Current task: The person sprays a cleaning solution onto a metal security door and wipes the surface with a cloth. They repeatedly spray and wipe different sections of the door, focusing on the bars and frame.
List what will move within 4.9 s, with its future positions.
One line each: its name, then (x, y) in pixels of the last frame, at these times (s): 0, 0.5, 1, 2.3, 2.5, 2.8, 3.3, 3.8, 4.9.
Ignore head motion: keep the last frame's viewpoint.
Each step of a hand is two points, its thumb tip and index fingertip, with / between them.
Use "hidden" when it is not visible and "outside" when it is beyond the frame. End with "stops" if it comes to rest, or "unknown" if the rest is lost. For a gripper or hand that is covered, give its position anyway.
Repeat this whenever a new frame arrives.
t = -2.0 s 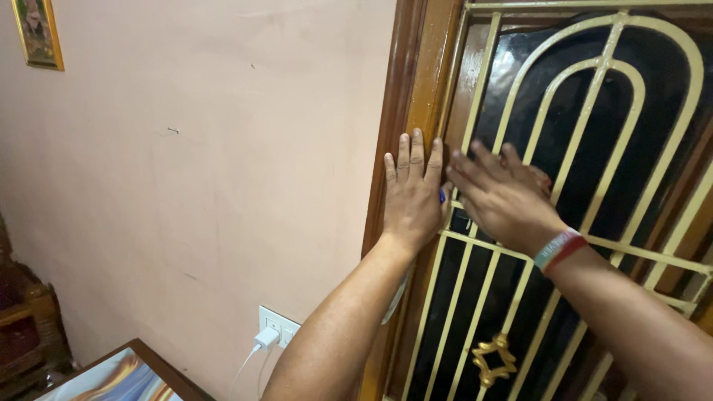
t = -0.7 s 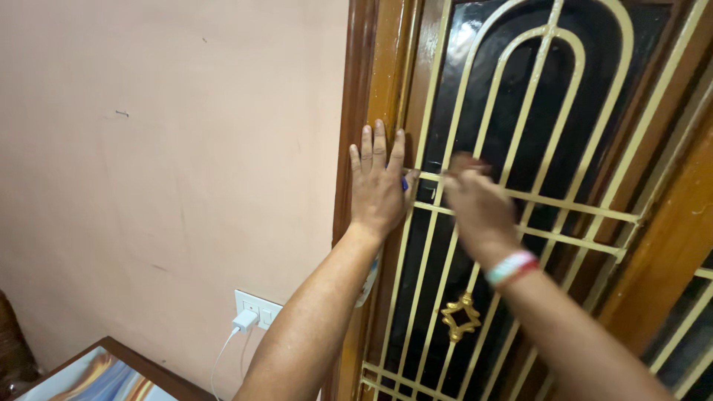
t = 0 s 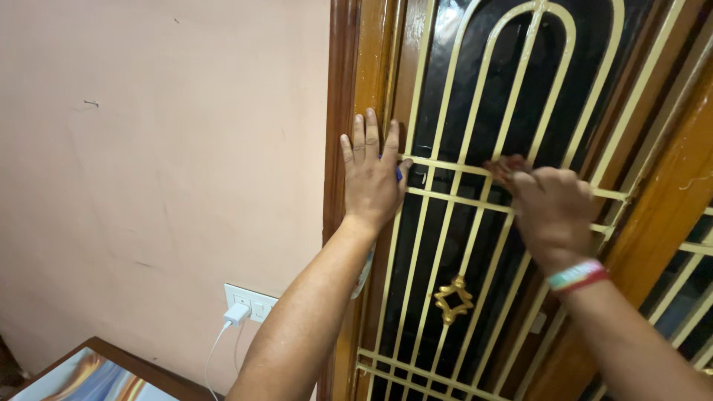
red patterned cloth: (508, 172) (476, 169) (586, 188) (532, 197) (515, 193) (553, 198) (494, 190) (491, 187) (586, 211)
clear spray bottle with blue nozzle: (365, 261) (369, 263) (368, 265) (389, 281) (394, 284) (393, 285) (401, 280) (407, 292) (419, 320)
left hand: (409, 161)/(393, 119) (406, 163)/(393, 120) (410, 168)/(393, 124) (428, 187)/(414, 148) (428, 187)/(413, 148) (428, 187)/(413, 146) (433, 183)/(410, 145) (451, 205)/(453, 162) (456, 224)/(457, 183)
right hand: (510, 181)/(526, 189) (480, 184)/(483, 183) (592, 203)/(599, 201) (516, 213)/(528, 211) (505, 214)/(504, 208) (556, 217)/(561, 213) (489, 214)/(485, 204) (477, 204)/(475, 197) (592, 231)/(584, 225)

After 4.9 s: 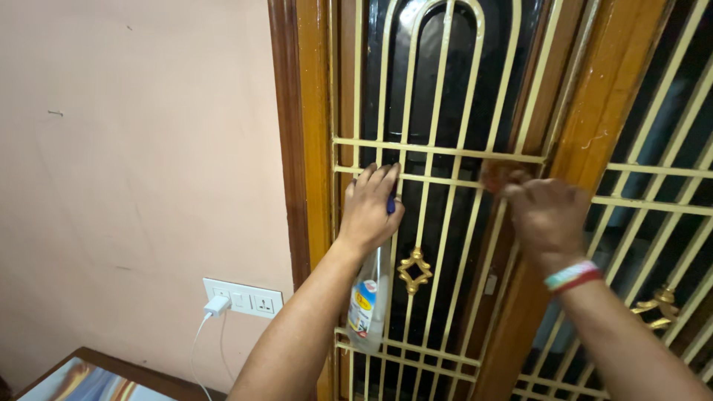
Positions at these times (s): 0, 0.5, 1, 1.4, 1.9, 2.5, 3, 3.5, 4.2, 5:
red patterned cloth: (502, 178) (426, 175) (424, 190) (436, 184) (379, 177) (376, 174) (393, 188) (407, 195) (353, 186) (386, 185)
clear spray bottle with blue nozzle: (370, 287) (377, 290) (404, 294) (415, 291) (468, 264) (472, 269) (471, 270) (471, 270) (472, 269) (483, 263)
left hand: (397, 201)/(395, 163) (401, 205)/(396, 166) (417, 196)/(419, 176) (441, 188)/(426, 161) (384, 181)/(381, 171) (372, 173)/(373, 160) (390, 192)/(388, 175) (410, 204)/(405, 171) (378, 159)/(376, 134) (433, 198)/(417, 159)
right hand: (508, 195)/(502, 191) (420, 195)/(420, 189) (417, 230)/(422, 210) (399, 241)/(420, 195) (443, 208)/(458, 179) (441, 202)/(459, 164) (441, 206)/(456, 166) (442, 207)/(456, 166) (443, 206)/(457, 164) (451, 202)/(466, 162)

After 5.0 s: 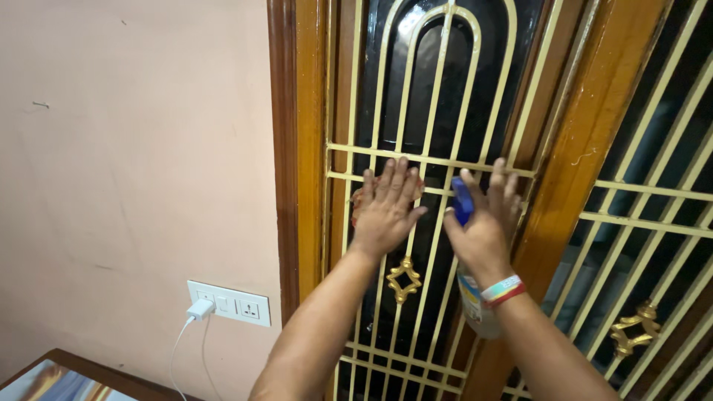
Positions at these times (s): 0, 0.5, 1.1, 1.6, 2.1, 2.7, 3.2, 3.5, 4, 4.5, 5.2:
red patterned cloth: (381, 194) (407, 190) (378, 200) (356, 180) (375, 185) (369, 135) (362, 164) (416, 183) (393, 180) (353, 171) (373, 184)
left hand: (427, 208)/(414, 168) (442, 205)/(441, 167) (412, 200)/(408, 169) (344, 185)/(359, 155) (374, 190)/(377, 161) (370, 143)/(368, 133) (378, 173)/(368, 176) (421, 209)/(438, 182) (391, 201)/(412, 173) (341, 196)/(352, 164) (425, 222)/(384, 178)
right hand: (446, 213)/(462, 174) (455, 212)/(476, 169) (456, 214)/(470, 179) (458, 214)/(471, 180) stops

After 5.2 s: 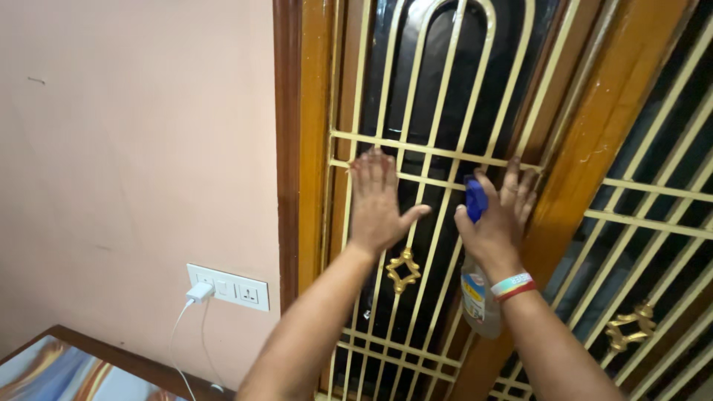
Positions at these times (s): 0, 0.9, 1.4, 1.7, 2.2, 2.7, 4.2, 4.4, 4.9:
red patterned cloth: (372, 169) (384, 171) (423, 178) (411, 165) (490, 166) (509, 203) (575, 220) (595, 160) (561, 245)
clear spray bottle with blue nozzle: (479, 274) (479, 277) (482, 271) (485, 280) (503, 298) (546, 299) (640, 301) (639, 300) (631, 303)
left hand: (424, 210)/(384, 164) (406, 191)/(396, 156) (452, 209)/(466, 177) (409, 191)/(436, 167) (497, 202)/(519, 169) (511, 194)/(520, 181) (578, 217)/(575, 175) (604, 166)/(607, 119) (566, 251)/(566, 210)
right hand: (459, 207)/(477, 170) (459, 210)/(475, 173) (465, 211)/(481, 170) (472, 215)/(494, 172) (502, 234)/(533, 199) (547, 226)/(585, 189) (605, 227)/(641, 185) (605, 228)/(642, 185) (594, 231)/(627, 190)

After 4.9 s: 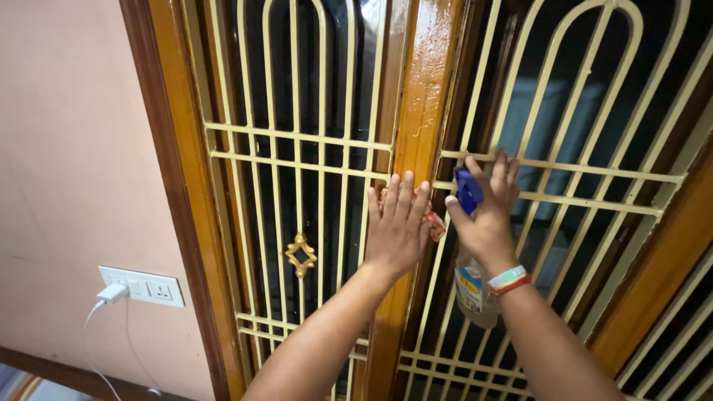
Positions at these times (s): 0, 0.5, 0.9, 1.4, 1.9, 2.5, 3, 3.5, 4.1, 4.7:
red patterned cloth: (421, 217) (428, 114) (444, 111) (459, 150) (460, 182) (438, 153) (480, 177) (538, 162) (565, 158) (576, 177)
clear spray bottle with blue nozzle: (475, 265) (476, 228) (510, 166) (513, 238) (558, 273) (529, 243) (578, 258) (628, 257) (638, 258) (646, 261)
left hand: (427, 222)/(422, 183) (440, 121)/(433, 73) (461, 121)/(458, 76) (471, 153)/(472, 109) (468, 185)/(468, 149) (440, 151)/(441, 119) (488, 180)/(488, 144) (562, 183)/(584, 148) (581, 181)/(592, 142) (563, 193)/(573, 180)
right hand: (448, 202)/(467, 161) (454, 174)/(470, 131) (500, 111)/(518, 58) (493, 186)/(507, 143) (528, 214)/(541, 171) (501, 191)/(508, 142) (555, 204)/(575, 160) (602, 193)/(624, 148) (619, 194)/(643, 151) (630, 193)/(653, 150)

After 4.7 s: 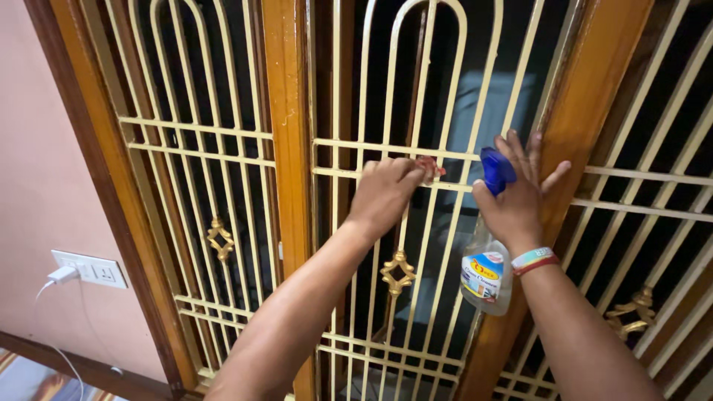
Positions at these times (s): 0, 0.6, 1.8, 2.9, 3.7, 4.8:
red patterned cloth: (424, 169) (418, 150) (370, 152) (390, 159) hidden (348, 153)
left hand: (412, 184)/(424, 173) (405, 161)/(406, 148) (364, 158)/(384, 135) (393, 157)/(403, 126) (334, 157)/(360, 129) (345, 181)/(372, 157)

